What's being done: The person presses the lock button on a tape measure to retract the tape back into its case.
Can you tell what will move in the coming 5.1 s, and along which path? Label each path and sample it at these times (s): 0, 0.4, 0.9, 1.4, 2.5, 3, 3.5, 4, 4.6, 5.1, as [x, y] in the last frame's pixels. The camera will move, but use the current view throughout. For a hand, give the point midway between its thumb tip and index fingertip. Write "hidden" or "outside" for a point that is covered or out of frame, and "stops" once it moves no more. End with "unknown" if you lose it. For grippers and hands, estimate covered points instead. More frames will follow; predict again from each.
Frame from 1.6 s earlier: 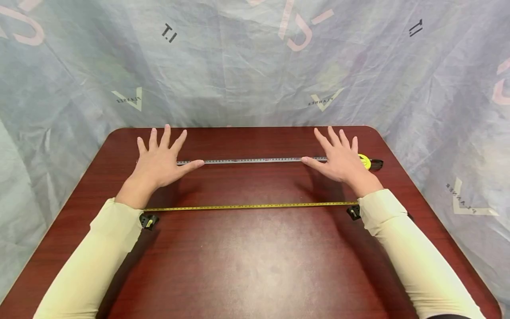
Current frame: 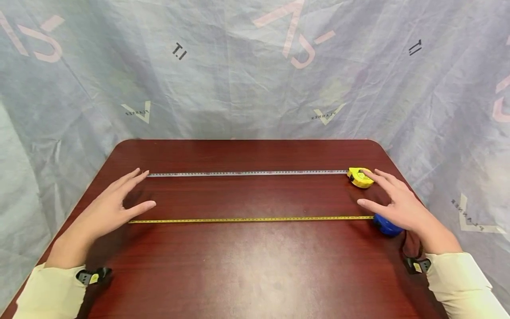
blue tape measure: [387, 225] [387, 225] [387, 225] [387, 225] [394, 212] [400, 196] [405, 183] [403, 185] [401, 184] [400, 182]
left hand: [150, 188] [136, 197] [133, 210] [133, 217] [122, 208] [114, 194] [105, 176] stops
right hand: [366, 187] [372, 199] [372, 212] [372, 218] [381, 210] [389, 197] [395, 186] [391, 190] stops

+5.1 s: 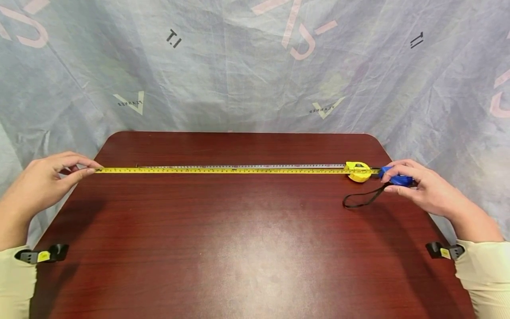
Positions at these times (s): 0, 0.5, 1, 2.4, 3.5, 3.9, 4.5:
blue tape measure: [398, 178] [396, 175] [394, 177] [368, 176] [346, 179] [337, 178] [324, 178]
left hand: [94, 169] [96, 168] [102, 171] [140, 177] [162, 178] [167, 177] [175, 176]
right hand: [389, 187] [389, 177] [387, 179] [361, 178] [339, 182] [330, 181] [319, 181]

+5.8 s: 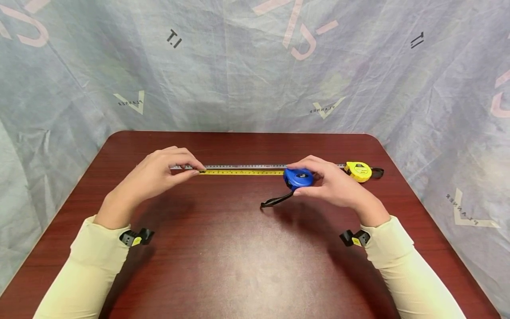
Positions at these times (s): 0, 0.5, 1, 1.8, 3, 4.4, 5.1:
blue tape measure: [299, 178] [293, 178] [286, 176] [275, 178] [268, 178] [315, 188] [356, 203]
left hand: [201, 173] [208, 175] [221, 175] [239, 176] [248, 176] [198, 181] [157, 182]
right hand: [292, 182] [287, 182] [279, 181] [269, 183] [262, 183] [310, 192] [350, 205]

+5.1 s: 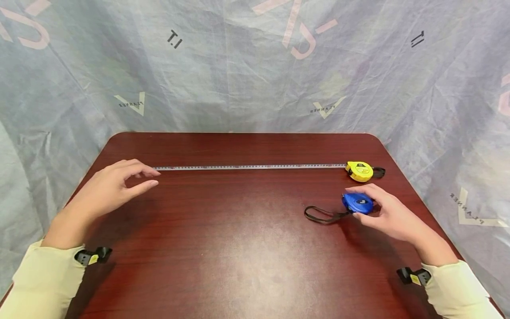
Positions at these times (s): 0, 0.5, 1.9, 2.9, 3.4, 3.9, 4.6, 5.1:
blue tape measure: [358, 203] [376, 214] [381, 219] stops
yellow tape measure: [360, 171] [360, 171] [360, 171] [360, 171] [359, 172] [360, 173] [371, 168] [379, 165]
left hand: [157, 182] [136, 183] [144, 161] [147, 163] [147, 168] [141, 165] [127, 156] [117, 153]
right hand: [352, 204] [369, 214] [372, 173] [357, 166] [356, 170] [356, 172] [366, 167] [374, 166]

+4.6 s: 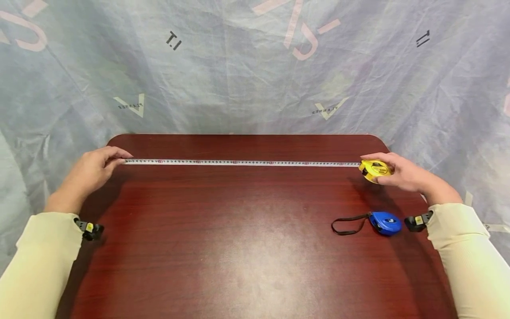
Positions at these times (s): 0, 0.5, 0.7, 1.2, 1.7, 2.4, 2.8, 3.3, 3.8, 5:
yellow tape measure: [375, 171] [384, 168] [384, 168] [386, 166] [388, 167] [389, 167] [389, 166] [386, 165] [384, 168] [369, 166]
left hand: [126, 158] [116, 155] [116, 155] [114, 156] [113, 157] [113, 158] [113, 158] [113, 158] [114, 159] [138, 160]
right hand: [369, 169] [377, 168] [379, 169] [380, 167] [380, 171] [382, 172] [383, 172] [382, 174] [379, 166] [365, 166]

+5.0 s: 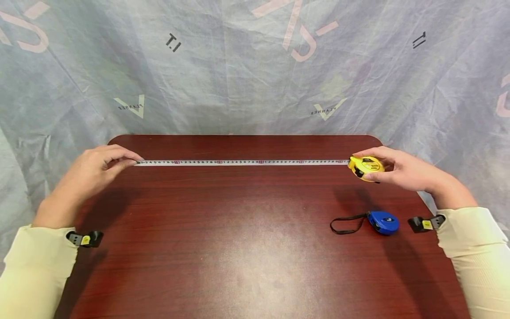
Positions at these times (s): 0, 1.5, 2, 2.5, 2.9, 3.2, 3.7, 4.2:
yellow tape measure: [367, 167] [331, 167] [320, 166] [309, 167] [302, 166] [299, 166] [292, 166] [281, 168]
left hand: [137, 161] [181, 167] [191, 166] [202, 165] [211, 164] [218, 163] [229, 163] [241, 164]
right hand: [362, 167] [325, 168] [313, 167] [302, 168] [296, 168] [293, 168] [285, 168] [274, 170]

